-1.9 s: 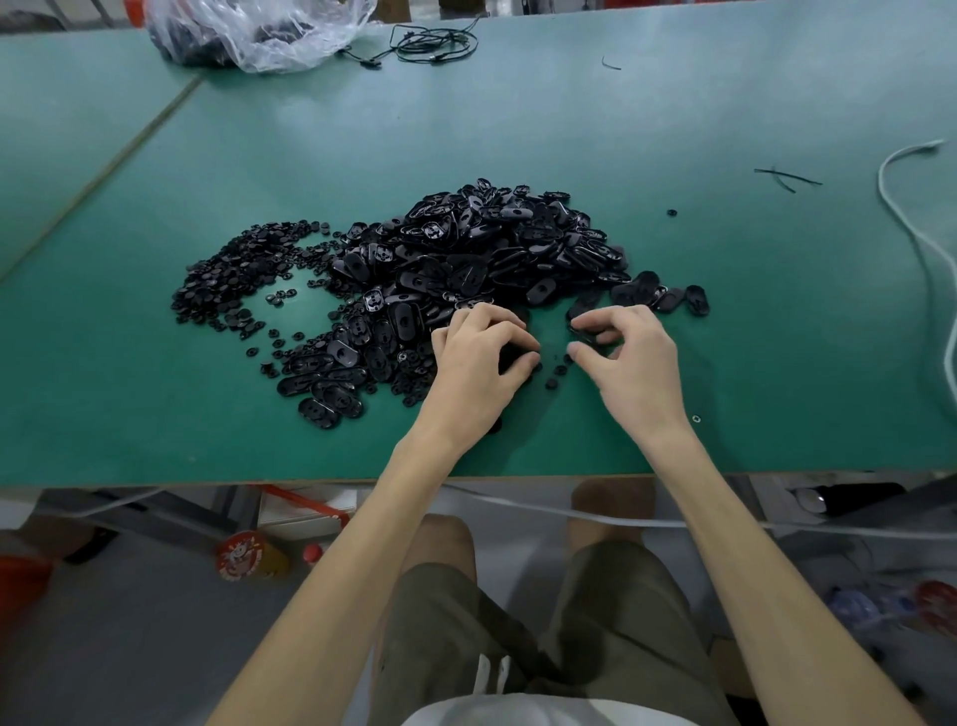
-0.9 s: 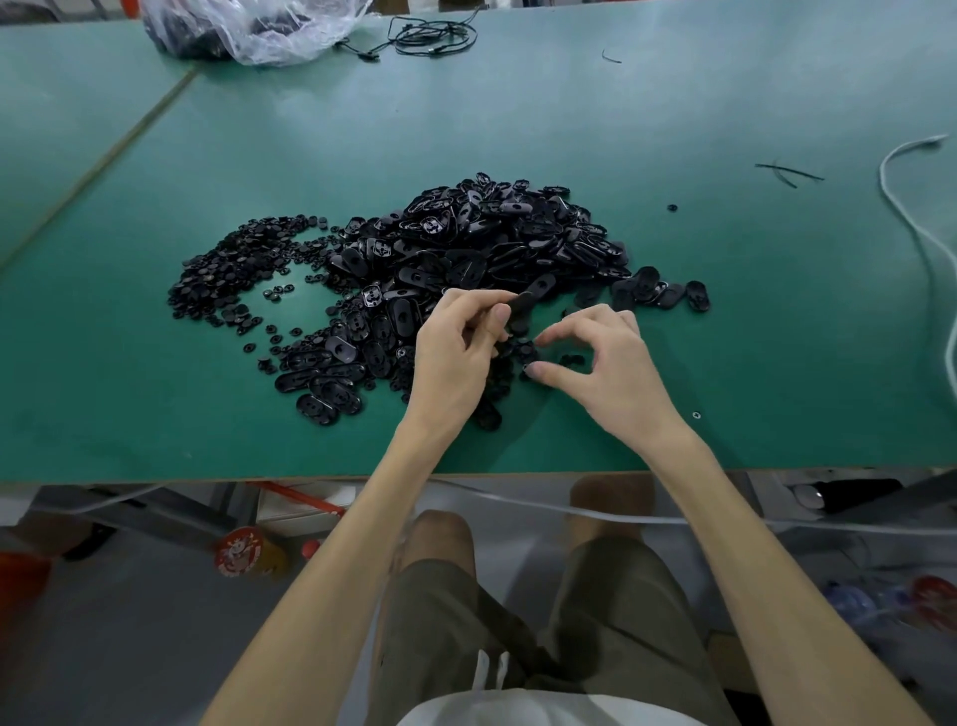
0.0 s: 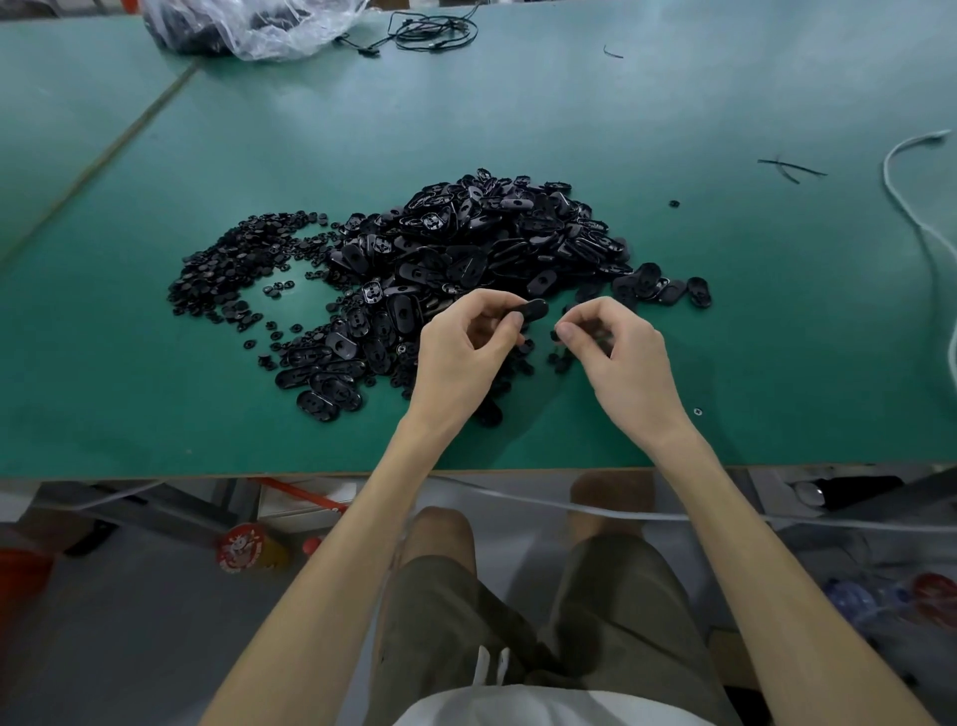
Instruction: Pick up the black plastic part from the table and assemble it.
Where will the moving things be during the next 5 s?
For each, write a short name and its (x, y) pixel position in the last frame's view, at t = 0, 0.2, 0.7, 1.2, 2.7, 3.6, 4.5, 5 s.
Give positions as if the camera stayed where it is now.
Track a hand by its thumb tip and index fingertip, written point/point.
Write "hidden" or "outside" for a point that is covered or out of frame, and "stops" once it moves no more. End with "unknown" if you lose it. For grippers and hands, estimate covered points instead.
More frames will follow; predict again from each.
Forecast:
black oval plastic part: (531, 310) (531, 310) (535, 316) (539, 322) (549, 324) (539, 330) (529, 330) (528, 324)
left hand: (513, 320)/(522, 307) (514, 319)/(523, 307) (518, 324)/(526, 307) (522, 328)/(534, 305) (544, 341)/(542, 324) (542, 343)/(541, 330) (528, 340)/(537, 328) (526, 336)/(532, 322)

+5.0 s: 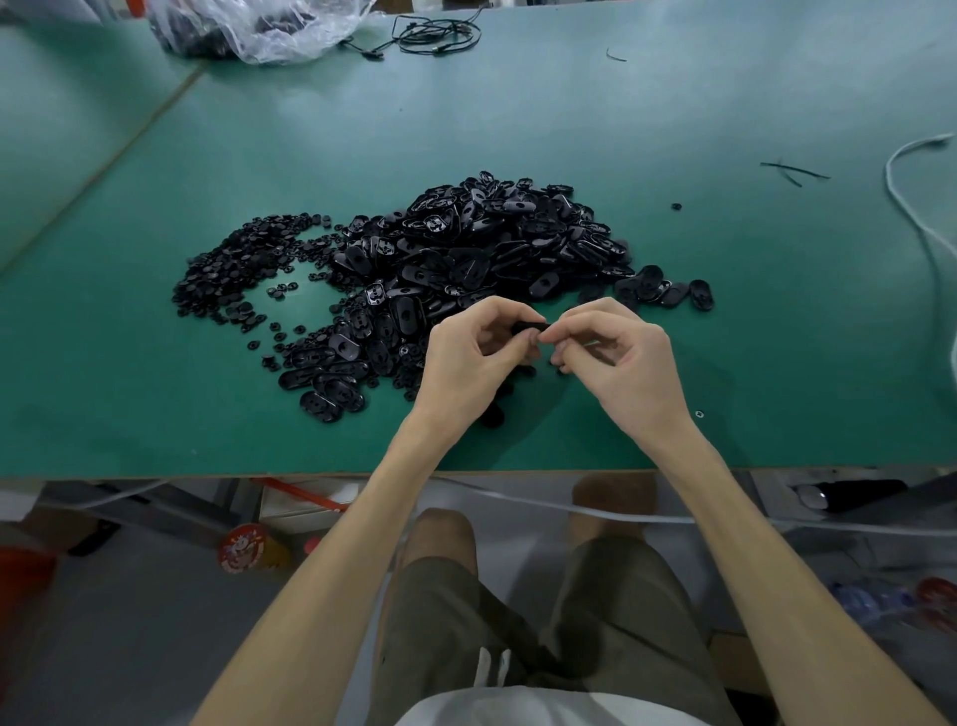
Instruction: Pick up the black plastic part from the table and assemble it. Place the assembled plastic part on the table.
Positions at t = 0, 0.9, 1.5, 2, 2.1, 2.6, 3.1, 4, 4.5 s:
black oval plastic part: (529, 328) (633, 281) (640, 284) stops
black oval plastic part: hidden hidden hidden hidden hidden (522, 321) (545, 322) (548, 324) (547, 333)
left hand: (527, 339)/(534, 326) (481, 325)/(473, 281) (488, 313)/(490, 304) (490, 321)/(491, 317) (489, 320)/(492, 318) (503, 318)/(515, 308) (525, 331)/(530, 313) (531, 335)/(536, 314) (541, 347)/(544, 328)
right hand: (567, 347)/(546, 341) (627, 317)/(636, 274) (554, 346)/(554, 320) (531, 364)/(526, 334) (536, 362)/(530, 344) (555, 349)/(551, 342) (581, 325)/(567, 306) (563, 335)/(577, 323) (558, 338)/(581, 328)

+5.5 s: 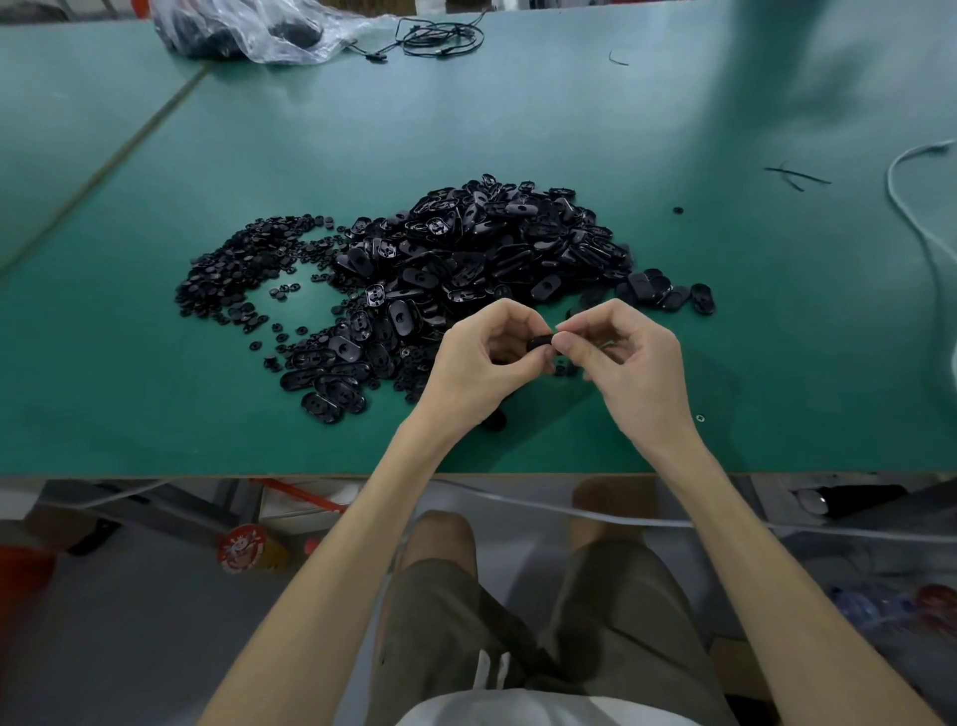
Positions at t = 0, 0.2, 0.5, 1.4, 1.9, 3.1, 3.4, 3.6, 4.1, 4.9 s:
black oval plastic part: (541, 341) (542, 340) (536, 339) (544, 337) (536, 339) (540, 340) (600, 306) (622, 298) (620, 311) (620, 311)
left hand: (553, 351)/(541, 339) (549, 349)/(541, 335) (538, 351)/(540, 333) (541, 345)/(546, 322) (539, 349)/(545, 327) (535, 346)/(540, 326) (490, 326)/(513, 307) (500, 337)/(526, 319) (503, 329)/(511, 298) (515, 330)/(506, 331)
right hand: (554, 339)/(560, 336) (556, 338)/(557, 335) (550, 342)/(553, 338) (556, 335)/(559, 330) (554, 341)/(553, 333) (556, 343)/(554, 329) (622, 314)/(619, 303) (642, 315)/(641, 299) (629, 321)/(628, 291) (584, 321)/(586, 306)

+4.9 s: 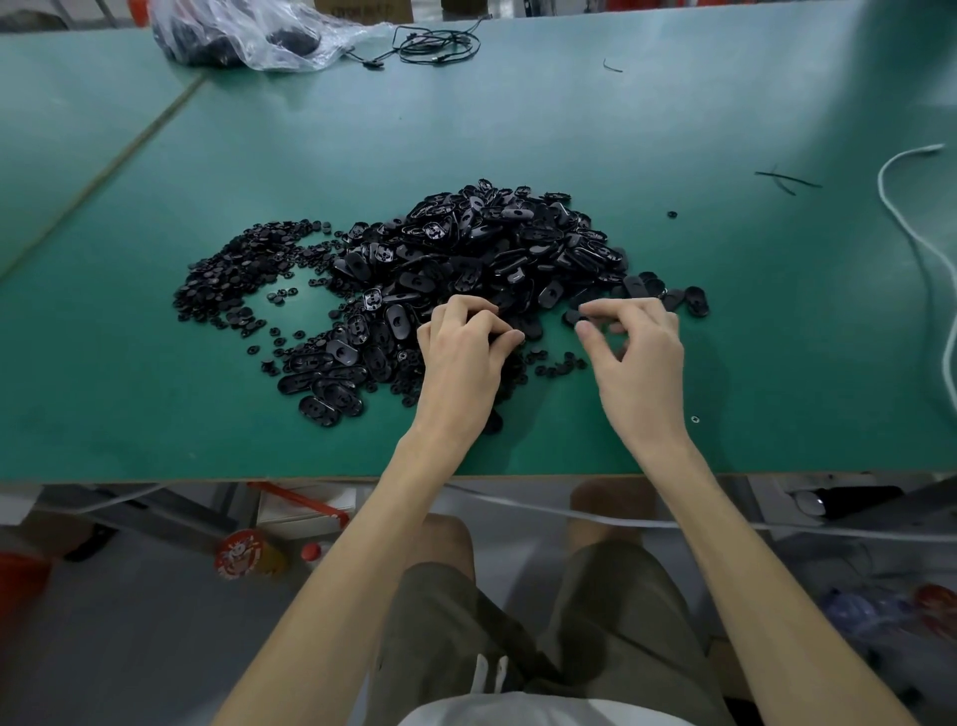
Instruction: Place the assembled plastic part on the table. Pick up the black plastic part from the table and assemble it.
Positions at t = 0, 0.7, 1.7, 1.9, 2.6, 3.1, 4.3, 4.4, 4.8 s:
black oval plastic part: (618, 312) (618, 312) (618, 312) (618, 312) (575, 317) (634, 294) (657, 310) stops
black oval plastic part: hidden hidden hidden hidden hidden (515, 313) (527, 317) (534, 322) (536, 321)
small bunch of black plastic parts: (668, 295) (657, 295) (699, 291) (713, 293) stops
left hand: (513, 332)/(504, 334) (504, 324)/(498, 331) (503, 314)/(500, 326) (503, 313)/(502, 325) (511, 319)/(514, 315) (513, 321)/(514, 304) (513, 331)/(521, 305) (519, 336)/(527, 312) (525, 335)/(530, 312)
right hand: (582, 323)/(584, 308) (634, 296)/(637, 287) (677, 297)/(681, 275) (628, 314)/(641, 294) (585, 323)/(576, 304) (641, 296)/(633, 281) (549, 331)/(554, 340) (555, 318)/(555, 328) (557, 325)/(558, 306)

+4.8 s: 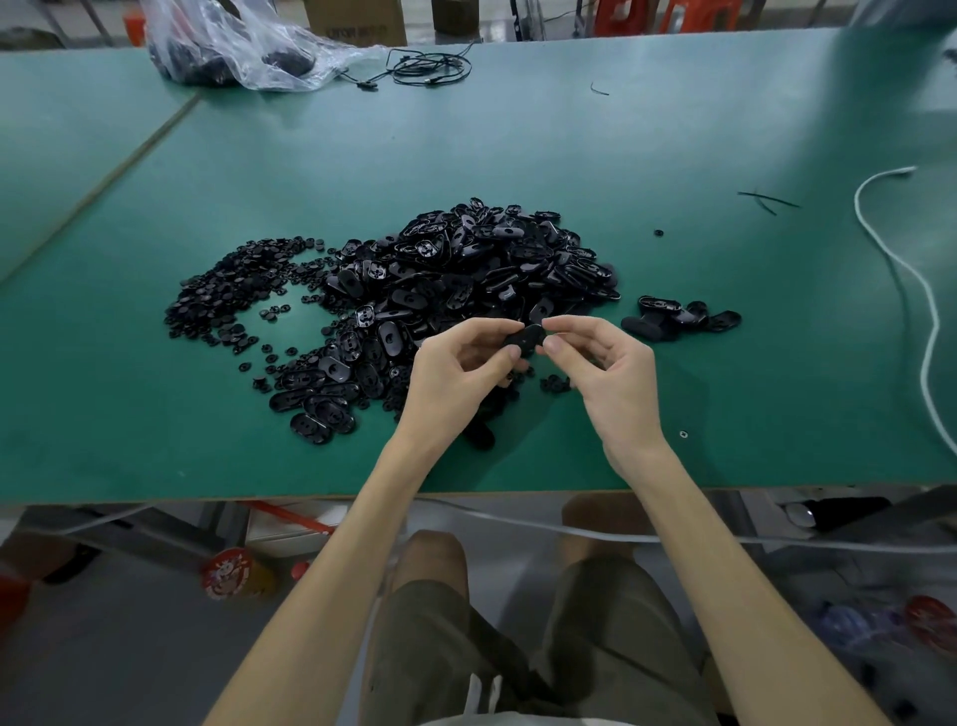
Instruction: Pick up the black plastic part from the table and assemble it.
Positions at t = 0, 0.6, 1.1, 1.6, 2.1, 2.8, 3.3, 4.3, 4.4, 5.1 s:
black oval plastic part: (525, 338) (520, 340) (522, 344) (526, 347) (528, 345) (520, 347) (516, 351) (512, 359) (513, 357) (522, 351)
left hand: (514, 352)/(519, 329) (511, 351)/(516, 326) (516, 356)/(521, 332) (522, 365)/(522, 340) (515, 354)/(522, 337) (518, 356)/(524, 340) (513, 361)/(524, 341) (512, 370)/(527, 355) (512, 367)/(527, 351) (514, 358)/(524, 341)
right hand: (546, 342)/(546, 324) (537, 345)/(539, 336) (535, 349)/(536, 343) (536, 351)/(541, 346) (527, 356)/(545, 344) (530, 357)/(539, 348) (526, 362)/(537, 357) (523, 366)/(535, 362) (526, 362)/(537, 359) (535, 361)/(536, 347)

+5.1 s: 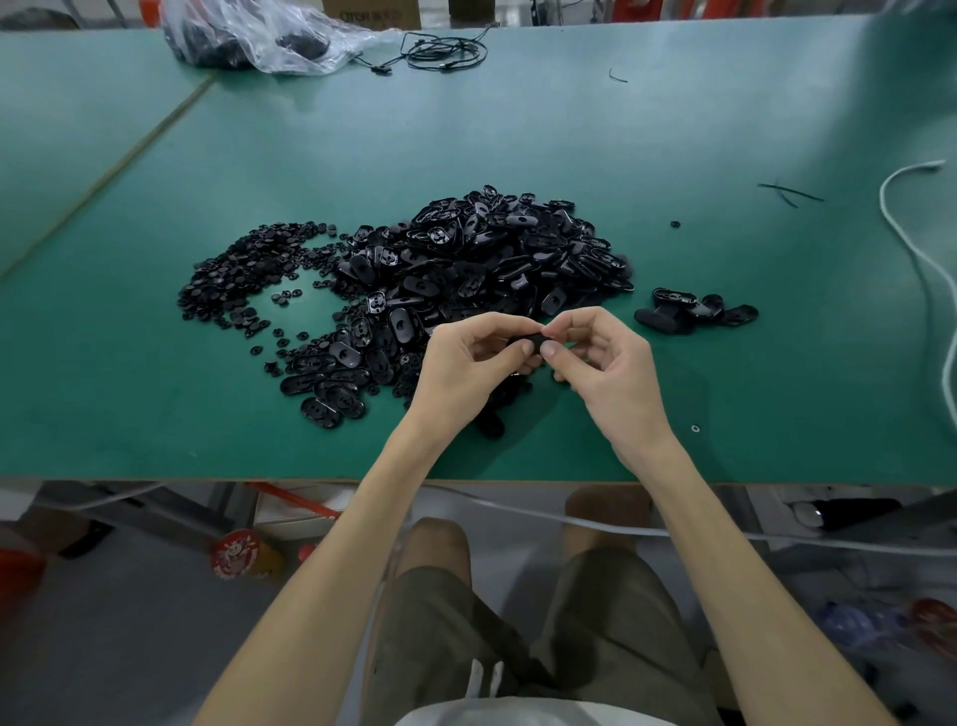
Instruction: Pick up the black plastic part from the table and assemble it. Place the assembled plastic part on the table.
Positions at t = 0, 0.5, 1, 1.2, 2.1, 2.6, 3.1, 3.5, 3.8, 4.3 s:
black oval plastic part: (532, 341) (530, 343) (530, 343) (524, 344) (619, 317) (672, 303) stops
black oval plastic part: hidden hidden hidden hidden (585, 331) (585, 331) (577, 341) (530, 331) (506, 311) (505, 274)
left hand: (524, 348)/(534, 331) (525, 347)/(535, 325) (524, 349)/(534, 329) (519, 339)/(529, 319) (481, 332)/(511, 312) (482, 332)/(513, 317) (483, 336)/(514, 322) (516, 336)/(526, 313) (499, 320)/(496, 309) (495, 291)/(493, 285)
right hand: (545, 351)/(547, 337) (547, 347)/(543, 340) (550, 348)/(539, 342) (549, 347)/(533, 338) (632, 345)/(675, 283) (572, 345)/(578, 318) (584, 358)/(584, 324) (540, 353)/(537, 322) (541, 356)/(543, 330) (532, 363)/(531, 358)

